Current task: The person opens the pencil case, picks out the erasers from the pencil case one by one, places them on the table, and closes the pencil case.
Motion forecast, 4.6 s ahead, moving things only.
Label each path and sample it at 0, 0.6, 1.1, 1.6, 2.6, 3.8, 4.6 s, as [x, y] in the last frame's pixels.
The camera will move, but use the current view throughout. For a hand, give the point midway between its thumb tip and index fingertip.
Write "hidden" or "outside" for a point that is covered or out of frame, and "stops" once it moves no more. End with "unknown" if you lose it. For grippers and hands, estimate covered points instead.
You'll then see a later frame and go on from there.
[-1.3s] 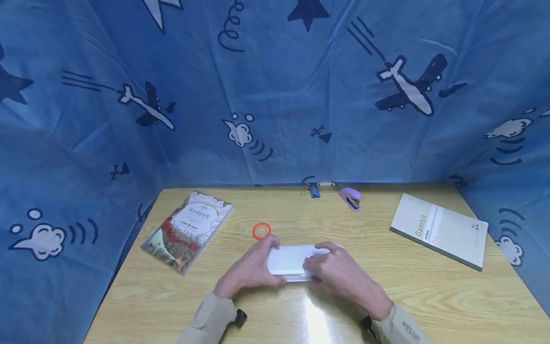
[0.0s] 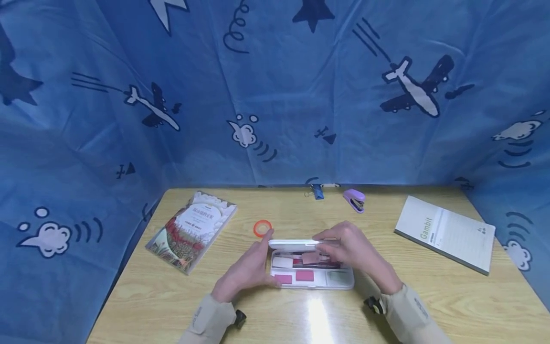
white plastic pencil case: [311, 264] [311, 253] stops
white eraser: [283, 262] [283, 262] [283, 262] [283, 262] [281, 263] [359, 250] [375, 253]
right hand: [313, 240] [312, 217] [313, 215] [304, 238] [290, 257] [363, 244] [375, 249]

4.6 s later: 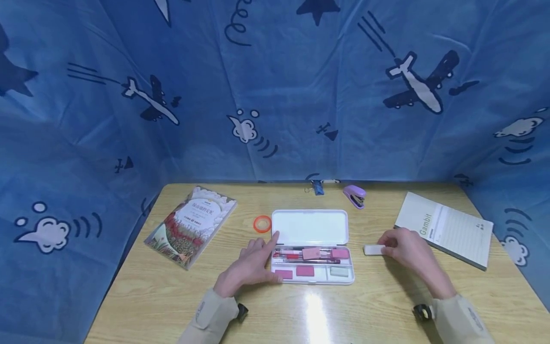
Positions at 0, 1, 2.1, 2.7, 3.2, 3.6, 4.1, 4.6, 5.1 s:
light pink eraser: [311, 253] [311, 253] [312, 253] [311, 254] [346, 246] [386, 244] [405, 249] stops
right hand: [375, 245] [375, 243] [314, 249] [313, 250] [347, 243] [383, 242] [402, 247] stops

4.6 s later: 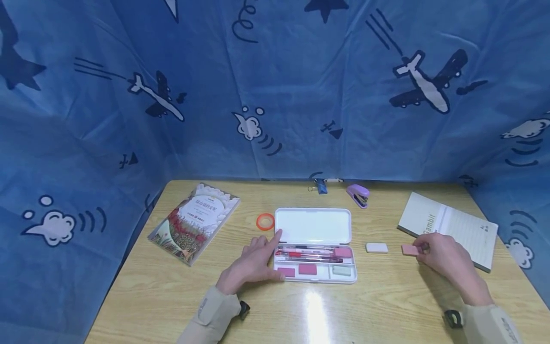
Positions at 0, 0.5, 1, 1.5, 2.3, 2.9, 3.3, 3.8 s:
pink eraser: [343, 252] [343, 252] [343, 252] [343, 252] [342, 252] [363, 253] [380, 268] [382, 268]
right hand: [408, 247] [406, 247] [375, 238] [337, 250] [338, 249] [361, 251] [379, 264] [379, 265]

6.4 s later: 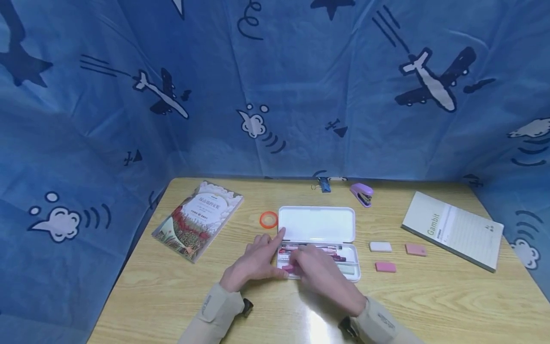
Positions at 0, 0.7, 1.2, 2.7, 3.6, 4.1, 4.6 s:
pink eraser: [290, 269] [339, 258] [417, 265] [419, 268] stops
right hand: [293, 263] [341, 252] [413, 261] [416, 263] [324, 262] [317, 263] [314, 263]

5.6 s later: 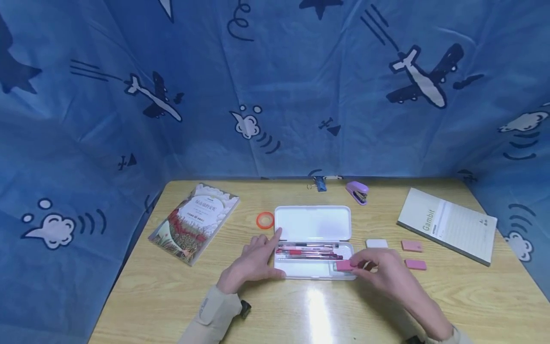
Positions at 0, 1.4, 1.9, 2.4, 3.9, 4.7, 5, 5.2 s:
dark pink eraser: [345, 266] [388, 285] hidden hidden hidden [389, 284] stops
pale green eraser: [342, 267] [342, 267] [342, 267] [342, 267] [354, 265] [420, 279] [425, 285] [426, 286]
right hand: [347, 265] [387, 282] [356, 263] [350, 267] [356, 261] [418, 274] [424, 279] [424, 280]

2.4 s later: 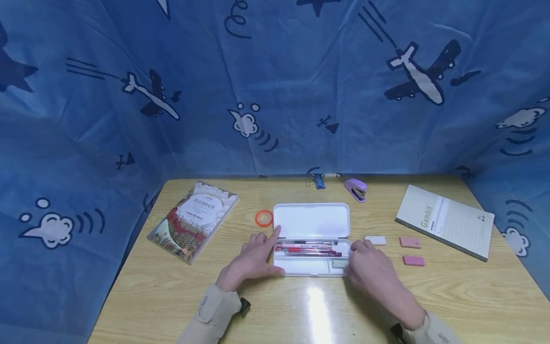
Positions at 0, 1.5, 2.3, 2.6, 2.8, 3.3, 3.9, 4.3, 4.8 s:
pale green eraser: [340, 264] [353, 262] [418, 276] [423, 281] [424, 282] [425, 282] [424, 282] hidden hidden
right hand: [348, 264] [354, 258] [416, 271] [422, 275] [422, 276] [424, 277] [420, 272] [376, 239] [338, 212]

